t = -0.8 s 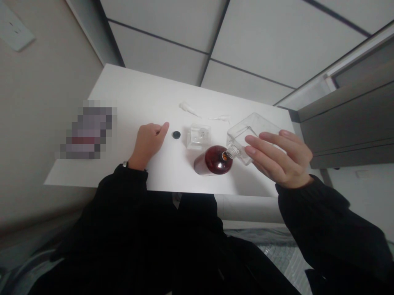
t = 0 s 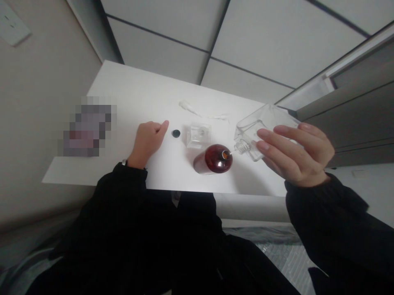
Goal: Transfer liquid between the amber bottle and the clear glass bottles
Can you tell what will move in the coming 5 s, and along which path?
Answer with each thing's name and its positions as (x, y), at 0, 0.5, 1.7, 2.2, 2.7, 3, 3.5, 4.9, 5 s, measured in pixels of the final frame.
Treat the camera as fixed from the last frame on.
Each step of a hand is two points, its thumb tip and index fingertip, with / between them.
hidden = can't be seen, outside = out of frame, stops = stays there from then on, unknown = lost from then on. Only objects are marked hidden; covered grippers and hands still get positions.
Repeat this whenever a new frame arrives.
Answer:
clear square glass bottle: (263, 131) (272, 129) (280, 123) (284, 121) (287, 119) (288, 118) (286, 119) (257, 133) (254, 134)
right hand: (254, 146)/(250, 147) (260, 145)/(258, 143) (266, 143)/(265, 140) (267, 142)/(265, 140) (275, 145)/(270, 139) (273, 141)/(271, 138) (275, 141)/(268, 140) (249, 145)/(237, 145) (247, 147)/(233, 148)

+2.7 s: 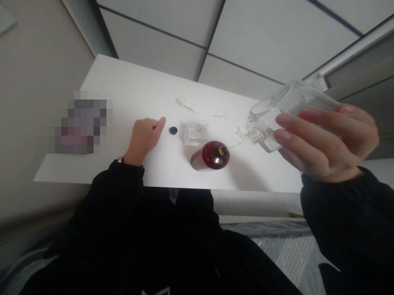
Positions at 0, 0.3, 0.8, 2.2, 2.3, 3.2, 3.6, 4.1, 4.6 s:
clear square glass bottle: (289, 115) (290, 114) (288, 115) (255, 130) (252, 131) (249, 137) (249, 137) (251, 139) (251, 140)
right hand: (276, 141)/(272, 135) (274, 137)/(273, 134) (276, 138)/(270, 136) (249, 142)/(236, 142) (247, 144)/(232, 145) (239, 143)/(227, 160) (242, 146)/(229, 163) (249, 148)/(226, 164) (246, 154)/(224, 168)

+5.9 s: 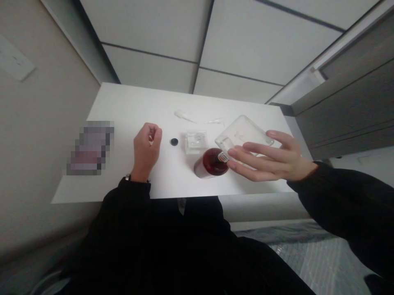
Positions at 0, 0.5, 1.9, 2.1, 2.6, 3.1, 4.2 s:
clear square glass bottle: (245, 141) (238, 138) (233, 133) stops
clear square glass bottle: (196, 143) (196, 143) (194, 138) (199, 138) (204, 140) (208, 138) (211, 138)
left hand: (159, 130)/(159, 135) (185, 151)/(180, 128) (191, 148)/(191, 125) (191, 148)/(196, 125) (195, 147)/(202, 127) (196, 144)/(210, 129) (198, 144)/(214, 130)
right hand: (234, 158)/(224, 160) (228, 146)/(241, 128) (251, 120)/(247, 117) stops

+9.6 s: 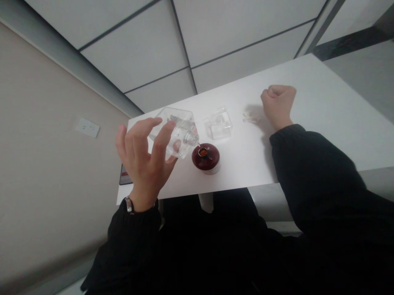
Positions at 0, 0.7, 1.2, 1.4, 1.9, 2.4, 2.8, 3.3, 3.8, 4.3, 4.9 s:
left hand: (176, 143)/(176, 122) (177, 146)/(175, 126) (177, 148)/(178, 128) (176, 148)/(179, 129) (175, 148)/(179, 132) (174, 148)/(179, 132) (172, 148)/(179, 131) (172, 147)/(180, 130) (173, 148)/(181, 131) (172, 148)/(183, 131) (173, 148)/(186, 131)

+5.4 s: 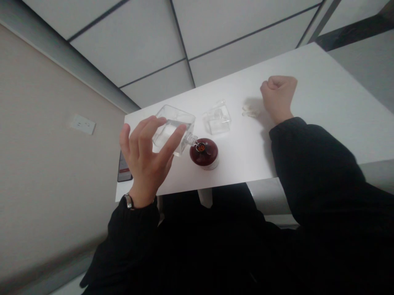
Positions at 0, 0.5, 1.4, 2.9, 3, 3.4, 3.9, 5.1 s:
clear square glass bottle: (174, 129) (174, 129) (175, 128) (179, 127) (179, 127) (179, 127) hidden (183, 132)
left hand: (170, 144)/(184, 125) (169, 144)/(186, 127) (168, 143)/(183, 131) (175, 149)/(192, 134) (175, 149)/(192, 135) (174, 147)/(194, 137) unknown

